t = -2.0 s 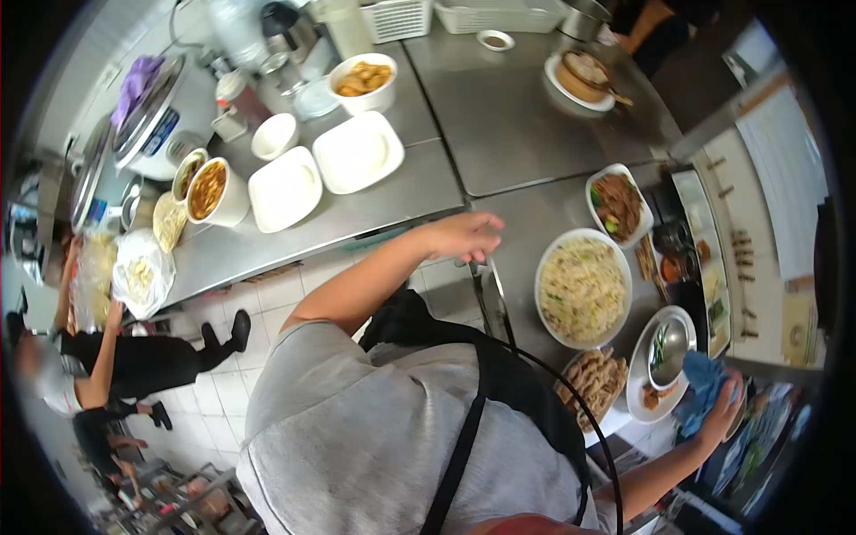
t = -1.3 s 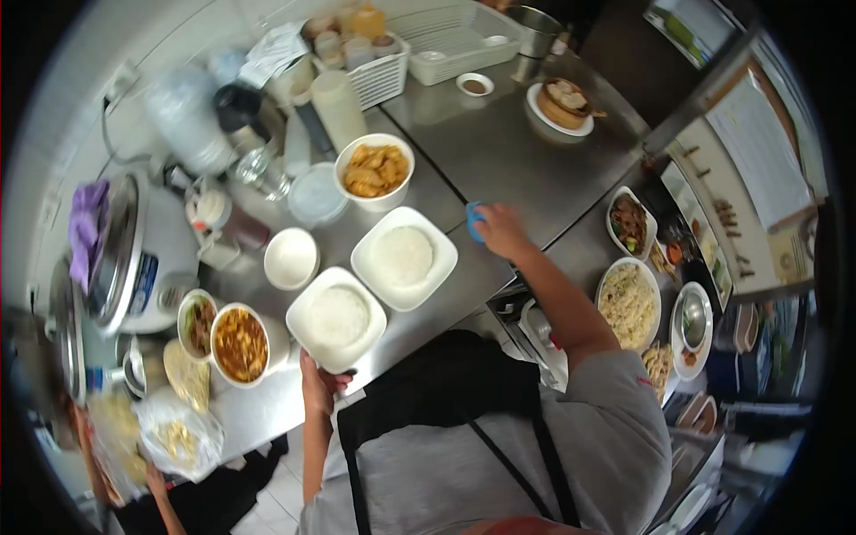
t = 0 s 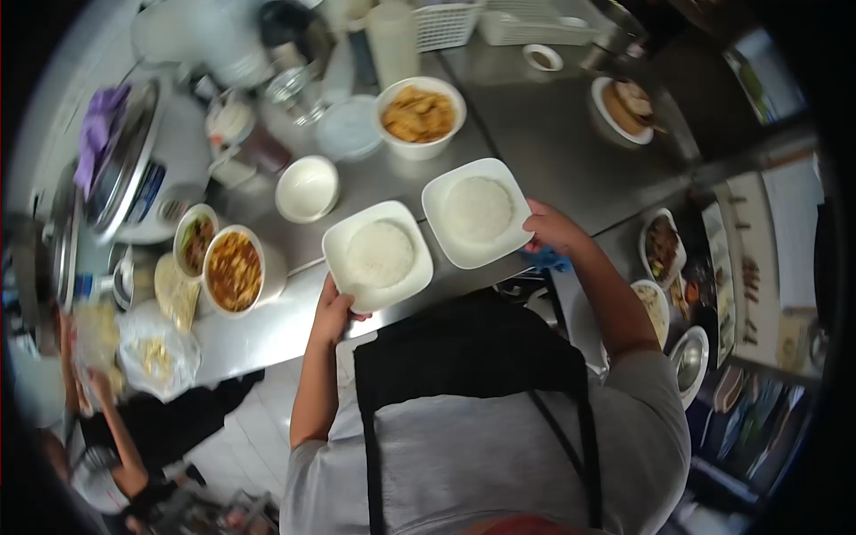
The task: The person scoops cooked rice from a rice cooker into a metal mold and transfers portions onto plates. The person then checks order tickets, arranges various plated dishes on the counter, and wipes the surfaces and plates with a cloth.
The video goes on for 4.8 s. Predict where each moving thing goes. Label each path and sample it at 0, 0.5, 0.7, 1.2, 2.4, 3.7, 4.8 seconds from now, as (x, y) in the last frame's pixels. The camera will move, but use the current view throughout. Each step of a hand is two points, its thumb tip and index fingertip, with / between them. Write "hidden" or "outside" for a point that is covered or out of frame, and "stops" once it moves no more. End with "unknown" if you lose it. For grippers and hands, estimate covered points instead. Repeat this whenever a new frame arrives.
square white plate of rice: (377, 255) (521, 153) (532, 126) (543, 116) stops
square white plate of rice: (477, 211) (614, 183) (610, 191) (585, 188) stops
bamboo dumpling steamer on plate: (625, 108) (625, 108) (625, 108) (625, 108) (635, 107) (652, 96) (652, 96)
left hand: (352, 298)/(349, 265) (496, 181)/(496, 167) (517, 152)/(515, 140) (527, 138)/(523, 131) (528, 138)/(524, 134) unknown
right hand: (525, 227)/(508, 210) (623, 229)/(618, 214) (615, 230)/(612, 218) (594, 229)/(581, 228) (631, 133)/(628, 135) (654, 142)/(650, 144) (129, 102)/(108, 107)

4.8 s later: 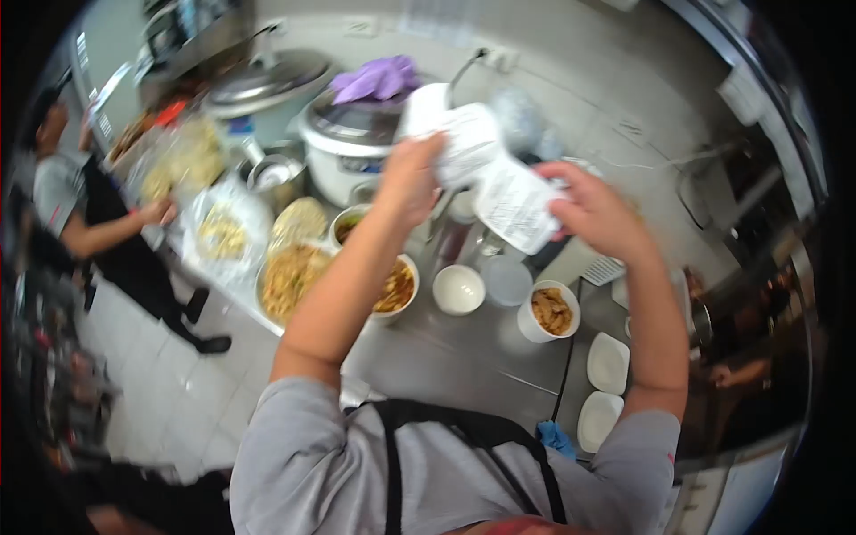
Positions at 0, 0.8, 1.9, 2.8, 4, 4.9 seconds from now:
paper order ticket: (461, 144) hidden (224, 340) hidden hidden (88, 480)

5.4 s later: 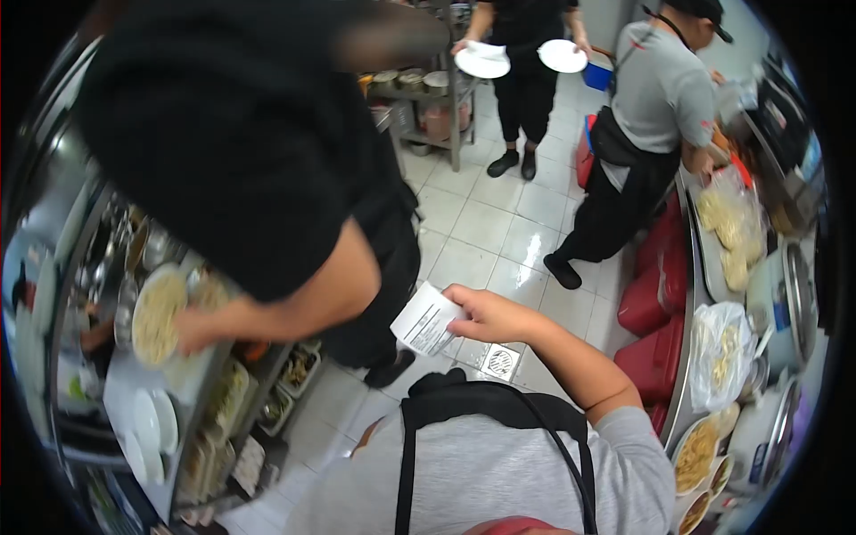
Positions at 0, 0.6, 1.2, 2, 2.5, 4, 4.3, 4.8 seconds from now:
paper order ticket: (428, 320) (512, 151) (571, 71) (483, 37) outside hidden hidden hidden
left hand: (334, 391)/(334, 392) (302, 244)/(298, 249) (534, 188)/(527, 182) (469, 39)/(464, 37) outside (483, 64)/(476, 75) (515, 115)/(514, 135) (587, 241)/(585, 256)
right hand: (451, 327)/(439, 307) (525, 156)/(524, 143) (581, 78)/(577, 69) (496, 37)/(481, 31) outside outside (473, 19)/(459, 18) (571, 286)/(570, 297)

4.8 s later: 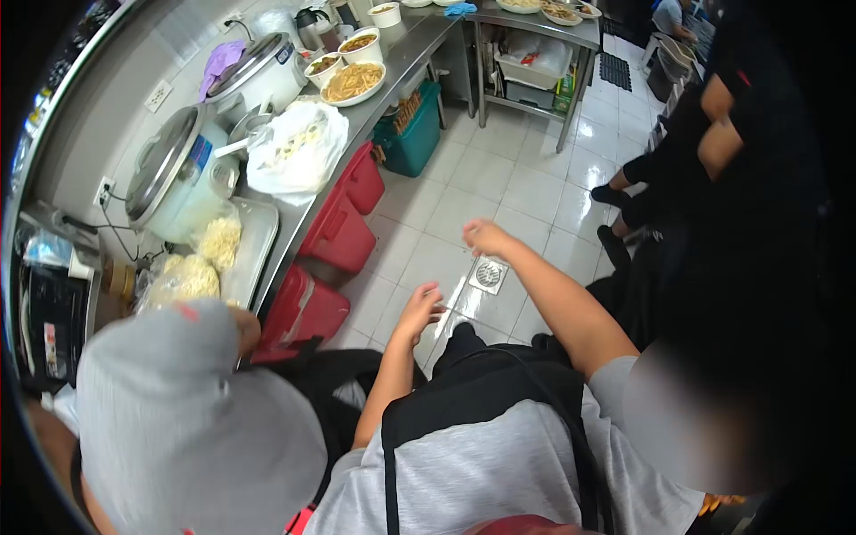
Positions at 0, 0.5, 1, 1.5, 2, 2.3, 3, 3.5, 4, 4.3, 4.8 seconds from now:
left hand: (439, 290)/(437, 285) (377, 117)/(377, 120) (418, 63)/(423, 70) (421, 10)/(420, 14) (419, 6)/(413, 13) (421, 3)/(417, 8) outside outside outside outside outside
right hand: (468, 240)/(467, 235) (589, 233)/(591, 233) (544, 90)/(550, 95) outside (458, 3)/(459, 5) (461, 2)/(461, 3) outside outside outside outside outside

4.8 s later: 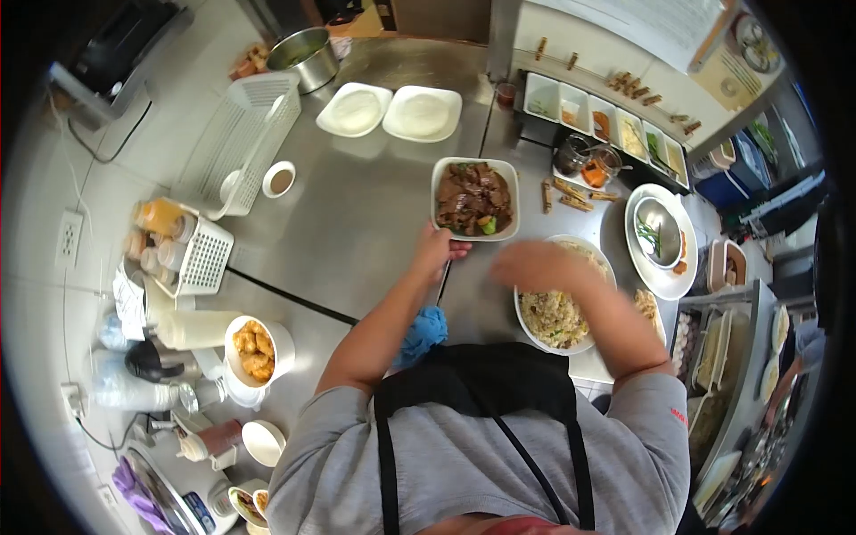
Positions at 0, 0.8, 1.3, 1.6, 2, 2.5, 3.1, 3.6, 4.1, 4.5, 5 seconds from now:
blue cloth: (423, 334) (424, 188) (403, 200) (404, 196) (403, 203) (411, 199) (381, 218) (362, 273) (395, 229) (398, 210) (365, 172)
square dish of beef and broccoli: (475, 199) (372, 271) (370, 265) (370, 264) (370, 265) (379, 270) (375, 274) (352, 215) (325, 233) (339, 237) (375, 223)
left hand: (449, 232)/(451, 219) (334, 294)/(345, 281) (329, 280)/(342, 267) (327, 278)/(340, 263) (331, 284)/(342, 270) (326, 255)/(337, 261) (335, 246)/(345, 260) (301, 233)/(315, 232) (283, 245)/(288, 244) (295, 240)/(303, 245) (323, 217)/(339, 223)
right hand: (504, 278)/(501, 270) (391, 176)/(385, 174) (356, 213)/(354, 212) (366, 214)/(367, 210) (372, 214)/(373, 212) (402, 207)/(395, 196) (374, 229)/(370, 223) (368, 216)/(346, 222) (378, 207)/(382, 198) (383, 204)/(383, 193) (371, 169)/(364, 177)

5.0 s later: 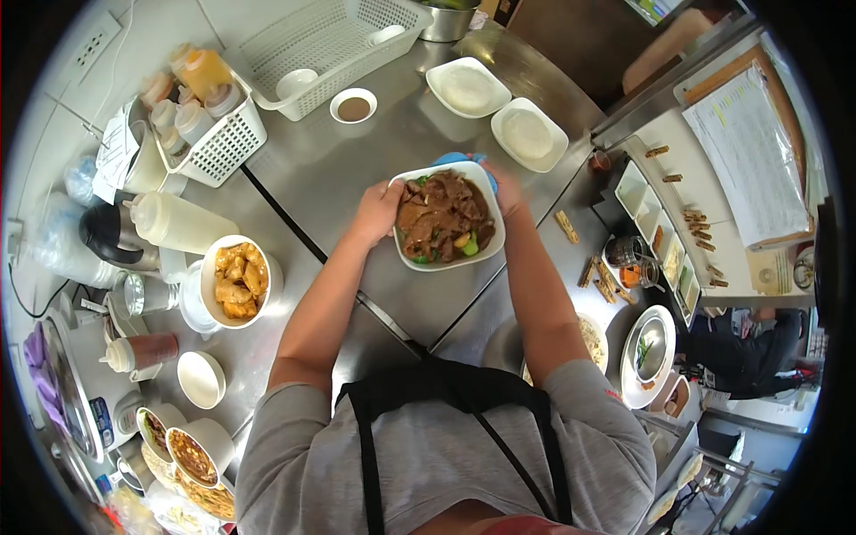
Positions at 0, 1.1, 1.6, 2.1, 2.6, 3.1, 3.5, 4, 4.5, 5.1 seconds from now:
blue cloth: (464, 160) hidden (456, 249) stops
square dish of beef and broccoli: (445, 215) (441, 153) stops
squeeze bottle of dark sauce: (140, 352) (140, 352) (116, 380) (490, 199) (516, 167) (530, 177) (485, 155) (132, 348) (138, 375) (125, 408)
round plate of stir-fried noodles: (207, 496) (207, 496) (207, 496) (207, 496) (207, 496) (207, 496) (207, 496) (207, 496) (210, 484) (227, 496)
left hand: (399, 179)/(407, 194) (104, 336)/(95, 378) (113, 385)/(74, 398) (343, 252)/(305, 211) (302, 247)/(281, 224) (289, 281)/(271, 254) (266, 363)/(253, 334) (271, 491)/(257, 474) (224, 521)/(222, 511) (246, 528)/(235, 517)
right hand: (477, 163)/(462, 166) (385, 257)/(378, 235) (257, 365)/(220, 328) (474, 225)/(472, 166) (503, 175)/(491, 146) (515, 186)/(503, 157) (493, 179)/(496, 123) (141, 362)/(114, 315) (140, 375)/(121, 342) (145, 406)/(123, 371)

